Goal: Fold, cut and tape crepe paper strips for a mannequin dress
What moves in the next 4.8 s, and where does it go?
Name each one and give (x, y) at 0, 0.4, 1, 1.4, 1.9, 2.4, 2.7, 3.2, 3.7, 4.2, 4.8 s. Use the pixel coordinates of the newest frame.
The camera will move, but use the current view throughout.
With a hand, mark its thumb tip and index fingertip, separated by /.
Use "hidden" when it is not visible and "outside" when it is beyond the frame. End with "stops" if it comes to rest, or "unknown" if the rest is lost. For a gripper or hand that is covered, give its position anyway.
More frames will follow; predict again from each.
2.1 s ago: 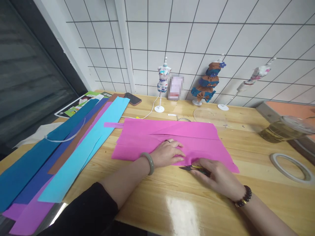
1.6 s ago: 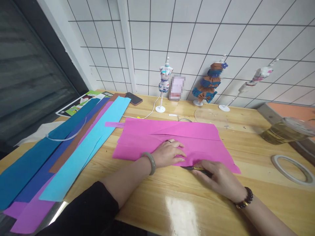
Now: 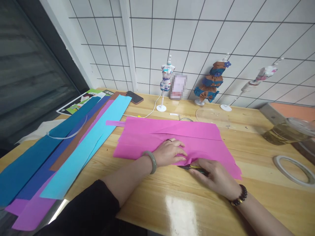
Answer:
black and yellow scissors: (196, 168) (197, 169) (194, 168) (195, 169) (195, 170) (192, 169) (190, 169) (191, 169) (188, 169) (187, 169) (184, 169)
left hand: (186, 160)/(186, 157) (186, 159)/(186, 157) (185, 160)/(186, 157) (186, 159)/(186, 156) (170, 160)/(173, 158) stops
right hand: (192, 171)/(190, 169) (192, 171)/(191, 170) (189, 171)/(189, 170) (190, 172)/(190, 171) (189, 171)/(190, 171) (186, 171)/(187, 171) (184, 170)/(186, 171) (186, 170)/(184, 169) (182, 170)/(182, 169) (181, 170)/(181, 169) (179, 171)/(180, 170)

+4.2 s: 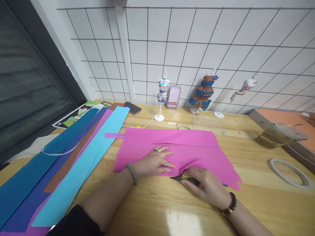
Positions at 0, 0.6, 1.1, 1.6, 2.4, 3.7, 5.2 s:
black and yellow scissors: (190, 180) (187, 180) (186, 179) (184, 178) (181, 178) (178, 178) (170, 178)
left hand: (170, 171)/(175, 168) (171, 172)/(174, 168) (171, 172)/(174, 168) (170, 169)/(174, 168) (170, 171)/(174, 168) (153, 171)/(159, 168) (152, 171)/(158, 168)
right hand: (184, 182)/(183, 180) (181, 182)/(182, 181) (181, 181)/(182, 181) (178, 181)/(180, 182) (175, 181)/(178, 181) (173, 181)/(176, 182) (165, 181)/(170, 182)

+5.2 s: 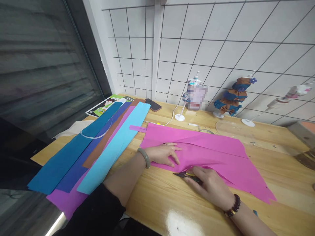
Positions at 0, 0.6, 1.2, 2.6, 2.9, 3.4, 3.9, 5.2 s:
black and yellow scissors: (192, 177) (191, 176) (189, 177) (182, 176) (182, 176) (178, 176) (179, 176) (175, 174)
left hand: (173, 167)/(179, 166) (173, 167)/(178, 166) (173, 168)/(178, 165) (164, 163)/(166, 162) stops
right hand: (188, 179)/(191, 181) (186, 179)/(189, 180) (183, 178)/(186, 179) (177, 176)/(180, 177) (177, 176)/(179, 178) (174, 177)/(176, 176) (173, 176)/(175, 175) (170, 175)/(170, 172)

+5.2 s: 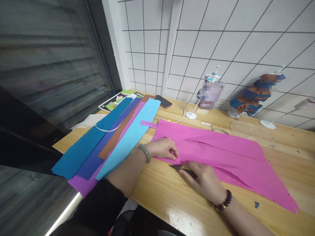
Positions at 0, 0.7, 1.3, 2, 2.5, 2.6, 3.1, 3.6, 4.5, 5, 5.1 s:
black and yellow scissors: (188, 171) (184, 170) (181, 168) (178, 168) (177, 168) (175, 168) (174, 168) (169, 166) (165, 164) (164, 164) (163, 163)
left hand: (176, 160)/(177, 159) (175, 160)/(177, 159) (173, 157)/(175, 155) (163, 157)/(165, 156) stops
right hand: (183, 171)/(182, 169) (178, 170)/(181, 170) (177, 168)/(178, 169) (174, 168)/(175, 168) (173, 168)/(175, 166) (172, 168)/(174, 167) (170, 167)/(172, 167) (166, 165)/(170, 166) (163, 164)/(167, 165) (163, 164)/(166, 165) (162, 163)/(164, 163)

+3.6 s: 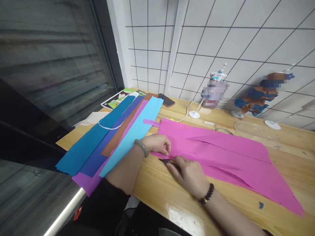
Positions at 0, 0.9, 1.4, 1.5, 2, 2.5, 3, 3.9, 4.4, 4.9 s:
black and yellow scissors: (174, 165) (170, 163) (169, 163) (167, 162) (168, 162) (163, 160) (162, 160) (208, 188) outside outside
left hand: (168, 156)/(168, 154) (167, 157)/(168, 154) (167, 157)/(168, 154) (167, 157)/(167, 154) (167, 157)/(168, 154) (165, 155)/(167, 154) (166, 155)/(167, 154) (168, 155)/(167, 153) (181, 154)/(178, 149) (184, 153)/(180, 152)
right hand: (170, 164)/(174, 165) (167, 162)/(170, 163) (166, 163)/(169, 164) (165, 162)/(168, 162) (166, 162)/(168, 163) (163, 161)/(165, 161) (160, 161)/(163, 159) (206, 192)/(202, 182) outside (246, 173)/(237, 162)

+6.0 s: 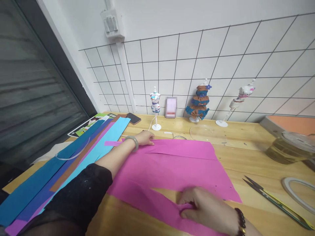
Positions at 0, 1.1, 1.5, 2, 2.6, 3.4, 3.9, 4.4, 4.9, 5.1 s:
large pink crepe paper sheet: (175, 166) (171, 174) (172, 173) (172, 176) (112, 169) (61, 127) (69, 127) (71, 161) (58, 167) (58, 167)
pink crepe paper strip: (160, 206) (163, 214) (161, 212) (158, 211) (152, 207) (148, 205) (143, 203) (141, 201) (146, 199) (147, 198)
left hand: (154, 145)/(151, 142) (149, 179)/(147, 171) (152, 164)/(151, 156) (153, 165)/(151, 161) (107, 157)/(109, 161) (56, 109)/(60, 105) (70, 113)/(71, 107) (74, 153)/(72, 143) (108, 158)/(109, 151) (115, 172)/(118, 163)
right hand: (189, 215)/(197, 213) (179, 213)/(191, 217) (181, 213)/(190, 217) (179, 211)/(190, 217) (178, 210)/(188, 215) (175, 209)/(184, 215) (175, 210)/(183, 215) (174, 203)/(184, 213) (174, 199)/(190, 206) (174, 198)/(189, 206)

